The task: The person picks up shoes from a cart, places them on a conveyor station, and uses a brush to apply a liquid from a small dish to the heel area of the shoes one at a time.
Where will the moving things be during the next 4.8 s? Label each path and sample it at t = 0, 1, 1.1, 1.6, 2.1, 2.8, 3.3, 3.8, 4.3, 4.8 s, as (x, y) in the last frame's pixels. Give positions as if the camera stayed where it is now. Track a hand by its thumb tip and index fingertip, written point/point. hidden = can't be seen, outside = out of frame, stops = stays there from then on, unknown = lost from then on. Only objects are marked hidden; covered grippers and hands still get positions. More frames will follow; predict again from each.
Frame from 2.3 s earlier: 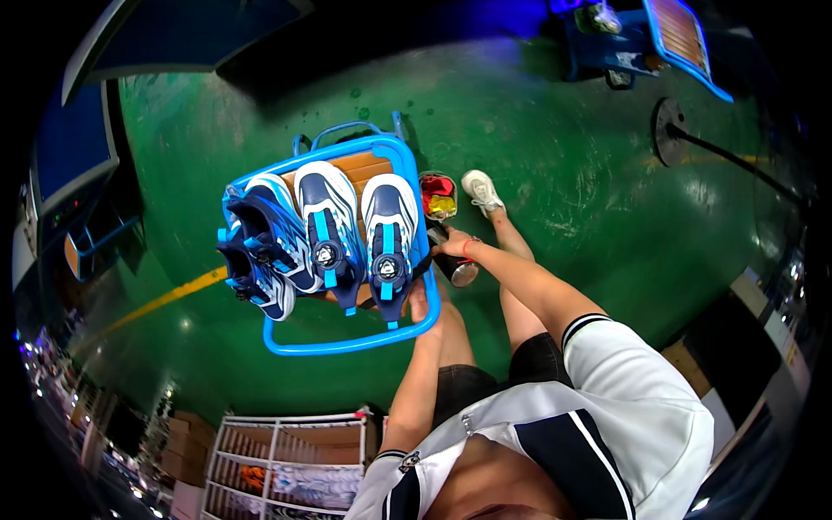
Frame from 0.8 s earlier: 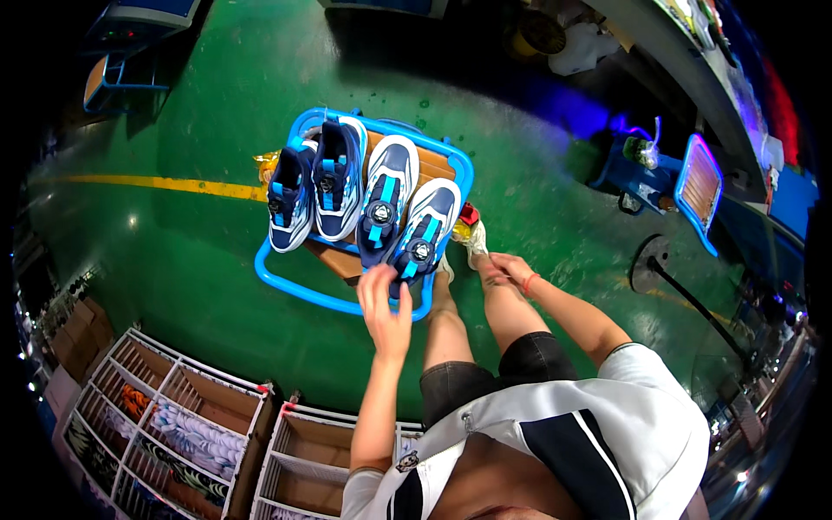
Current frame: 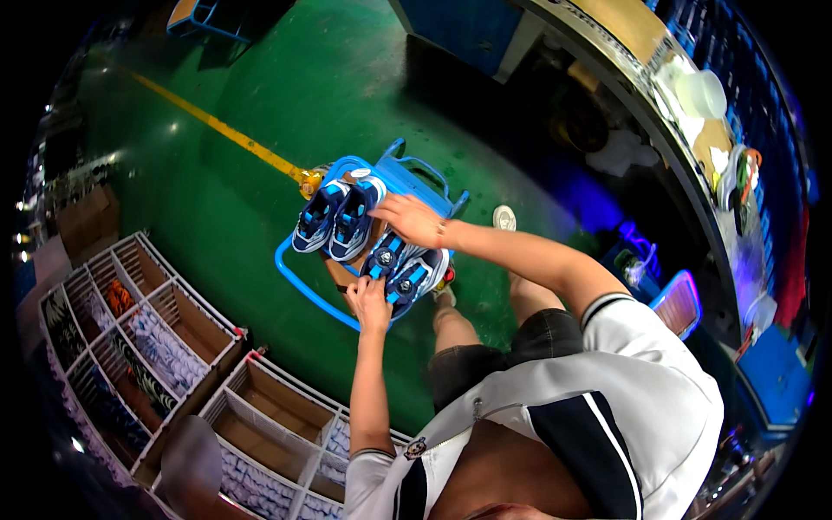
navy and blue sneaker: (320, 216) (552, 51) (578, 21) (607, 3) (636, 11) outside outside outside outside (583, 1)
navy and blue sneaker: (356, 218) (602, 2) outside (656, 2) hidden hidden (658, 4) stops
navy and blue sneaker: (385, 257) (470, 115) (489, 43) outside outside stops
navy and blue sneaker: (419, 277) (500, 189) (527, 114) outside stops
thin brush: hidden hidden hidden hidden hidden hidden hidden (674, 73) (728, 158) (713, 131)
left hand: (384, 297)/(382, 279) (439, 206)/(442, 179) (465, 128)/(466, 103) outside (331, 149)/(329, 151) (312, 191)/(312, 194) (334, 93)/(333, 92) (669, 84)/(668, 76) outside outside
right hand: (392, 227)/(373, 215) (618, 80)/(612, 44) (634, 54)/(633, 23) (634, 31)/(644, 6) (693, 36)/(684, 6) (601, 67)/(572, 54) (594, 91)/(569, 62) (681, 101)/(690, 74) (723, 166)/(722, 159) (713, 139)/(710, 132)

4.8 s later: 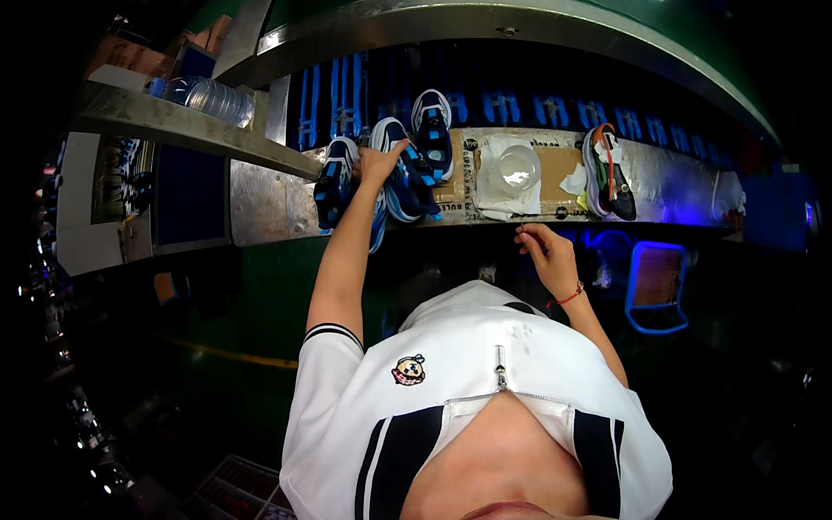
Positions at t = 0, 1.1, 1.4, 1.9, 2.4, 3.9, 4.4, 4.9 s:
navy and blue sneaker: (400, 172) (385, 200) (408, 202) (458, 224) (471, 238) (453, 248) stops
thin brush: (523, 227) (471, 194) (487, 197) (539, 202) (541, 205) (523, 167) (515, 164) (515, 164)
left hand: (407, 143)/(357, 153) (331, 194)/(348, 194) (339, 211)/(360, 202) (411, 257)/(397, 144) (466, 252)/(480, 171) (461, 223)/(453, 209) (456, 218)/(447, 206) (464, 209)/(453, 180)
right hand: (525, 237)/(521, 230) (442, 218)/(449, 190) (443, 249)/(457, 184) (491, 264)/(495, 189) (502, 267)/(496, 193) (525, 160)/(522, 164) (513, 158)/(511, 160) (515, 158)/(513, 161)

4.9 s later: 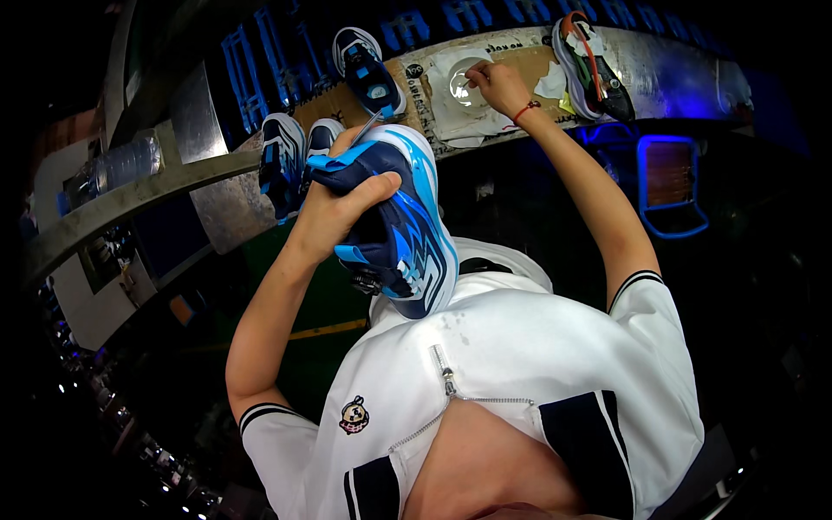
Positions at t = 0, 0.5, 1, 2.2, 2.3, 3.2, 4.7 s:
navy and blue sneaker: (397, 221) (403, 217) (411, 218) (430, 224) (430, 225) (436, 223) (429, 225)
thin brush: (473, 78) (472, 79) (470, 79) (502, 143) (499, 147) (482, 155) (490, 135)
left hand: (396, 175)/(383, 133) (405, 178)/(390, 133) (410, 160)/(399, 132) (436, 168)/(415, 131) (438, 169)/(414, 133) (448, 164)/(422, 130) (435, 159)/(420, 141)
right hand: (470, 72)/(470, 74) (471, 73)/(471, 76) (468, 73)/(468, 76) (494, 148)/(489, 136) (491, 152)/(489, 139) (493, 161)/(489, 155) (491, 132)/(477, 130)

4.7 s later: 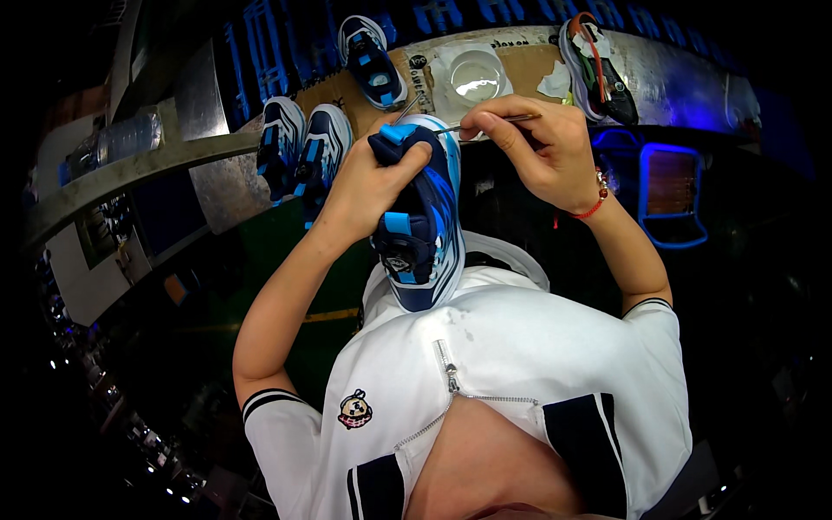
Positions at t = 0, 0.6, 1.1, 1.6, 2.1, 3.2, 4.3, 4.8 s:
thin brush: (484, 123) (465, 132) (473, 130) (474, 70) (484, 79) (484, 130) (486, 80) (492, 142)
left hand: (428, 146)/(416, 129) (436, 144)/(421, 124) (430, 145)/(418, 128) (414, 147)/(412, 142) (420, 148)/(415, 143) (438, 150)/(429, 139) (414, 148)/(409, 148) (429, 143)/(422, 145)
right hand: (485, 120)/(471, 118) (474, 133)/(471, 125) (484, 119)/(474, 110) (467, 65)/(468, 66) (497, 70)/(484, 73) (477, 131)/(475, 126) (502, 71)/(489, 78) (488, 143)/(482, 136)

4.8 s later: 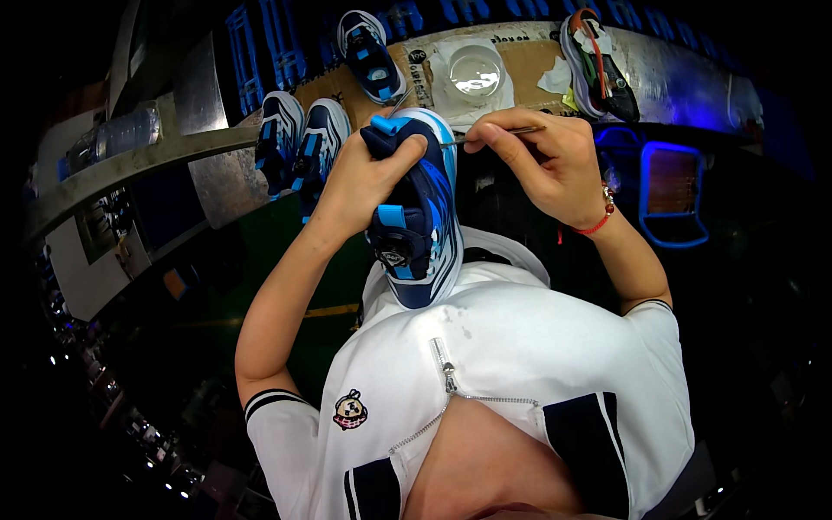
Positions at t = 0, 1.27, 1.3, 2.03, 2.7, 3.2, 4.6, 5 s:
thin brush: (489, 135) (475, 73) (475, 73) (484, 134) (488, 123) (479, 68) (488, 124) (480, 121)
left hand: (425, 136)/(419, 139) (416, 147)/(410, 150) (418, 148)/(410, 148) (423, 142)/(419, 143) (424, 139)/(419, 141) (412, 143)/(411, 154) (430, 143)/(420, 135) (435, 154)/(424, 133)
right hand: (485, 136)/(479, 129) (473, 70)/(474, 71) (473, 69)/(474, 70) (482, 132)/(473, 126) (482, 117)/(474, 117) (477, 62)/(474, 64) (487, 117)/(476, 117) (481, 120)/(472, 117)

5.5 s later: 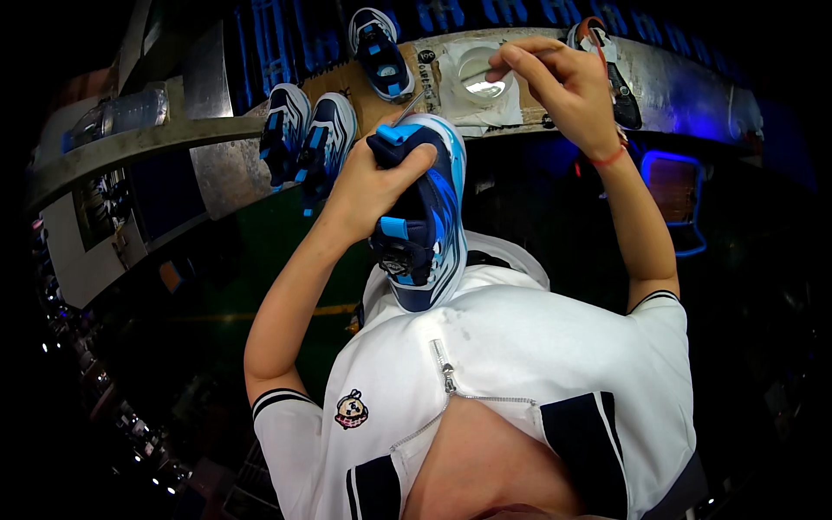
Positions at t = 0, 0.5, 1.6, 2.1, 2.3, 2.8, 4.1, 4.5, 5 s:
thin brush: (499, 66) (482, 71) (494, 114) (495, 118) (501, 54) (488, 70) (489, 110) (511, 75) (487, 69)
left hand: (435, 149)/(425, 130) (418, 146)/(416, 145) (446, 149)/(431, 122) (442, 148)/(426, 121) (435, 145)/(423, 128) (432, 146)/(422, 138) (440, 142)/(431, 126) (435, 147)/(421, 122) (431, 143)/(423, 131)
right hand: (509, 58)/(498, 66) (478, 66)/(478, 68) (495, 114)/(487, 111) (498, 112)/(488, 115) (500, 48)/(494, 52) (484, 65)/(483, 66) (488, 111)/(475, 103) (508, 76)/(495, 74) (485, 63)/(485, 66)

